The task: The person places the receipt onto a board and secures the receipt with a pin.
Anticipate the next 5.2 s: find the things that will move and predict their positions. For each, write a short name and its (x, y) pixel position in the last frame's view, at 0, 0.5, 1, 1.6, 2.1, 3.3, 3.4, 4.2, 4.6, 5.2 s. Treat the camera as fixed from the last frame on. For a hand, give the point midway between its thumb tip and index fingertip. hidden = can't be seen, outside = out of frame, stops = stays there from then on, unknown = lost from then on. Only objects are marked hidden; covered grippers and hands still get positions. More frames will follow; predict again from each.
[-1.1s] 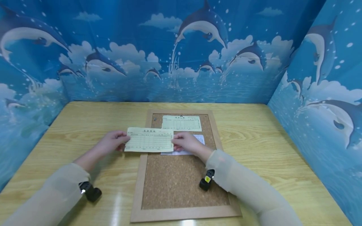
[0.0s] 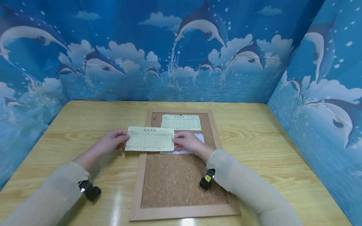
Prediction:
pale yellow receipt: (150, 139) (151, 139) (156, 141) (160, 143) (162, 144) (170, 147) (170, 147) (174, 149) (175, 150) (176, 151)
left hand: (129, 137) (130, 138) (134, 140) (137, 143) (140, 144) (147, 148) (147, 148) (150, 150) (151, 150) (153, 151)
right hand: (171, 141) (173, 141) (176, 142) (181, 144) (183, 145) (191, 147) (192, 148) (195, 150) stops

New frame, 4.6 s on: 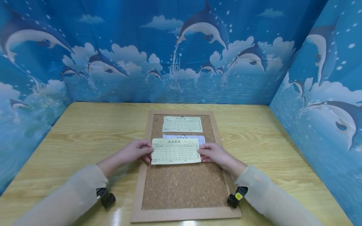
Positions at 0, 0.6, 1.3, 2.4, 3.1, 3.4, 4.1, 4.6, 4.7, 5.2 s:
pale yellow receipt: (176, 151) (177, 152) (180, 154) (181, 158) (182, 160) (182, 161) stops
left hand: (153, 151) (154, 152) (156, 155) (157, 158) (158, 160) (158, 161) (157, 162) stops
right hand: (197, 152) (198, 154) (202, 154) (203, 157) (203, 160) (204, 161) (204, 162) stops

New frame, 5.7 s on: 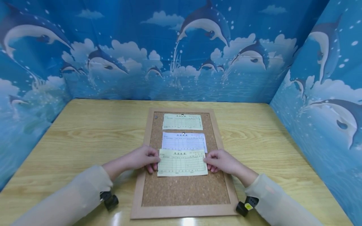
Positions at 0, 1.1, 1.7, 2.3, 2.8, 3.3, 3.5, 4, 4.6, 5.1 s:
left hand: (158, 163) (159, 169) (158, 168) (171, 173) (170, 174) unknown
right hand: (205, 164) (208, 168) (209, 169) (202, 169) (200, 176) stops

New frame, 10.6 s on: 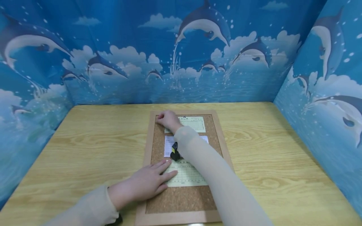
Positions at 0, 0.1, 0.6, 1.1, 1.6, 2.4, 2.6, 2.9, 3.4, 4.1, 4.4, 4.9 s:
small metal push pin: (157, 121) (157, 120) (157, 120) (158, 120) (158, 120) (159, 121) (160, 122) (161, 124) (164, 127) (172, 131) (174, 133) (183, 136)
right hand: (156, 121) (156, 122) (156, 122) (157, 121) (156, 121) (158, 123) (159, 124) (160, 125) (164, 127) (171, 131) (174, 133) (183, 135)

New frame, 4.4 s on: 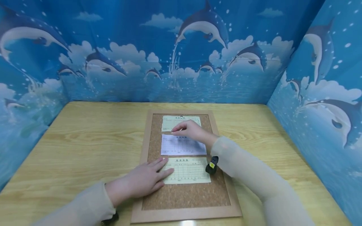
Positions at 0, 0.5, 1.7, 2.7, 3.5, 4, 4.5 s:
small metal push pin: (171, 132) (180, 135) (184, 154) (183, 157) stops
right hand: (171, 132) (179, 135) (183, 154) (183, 159) stops

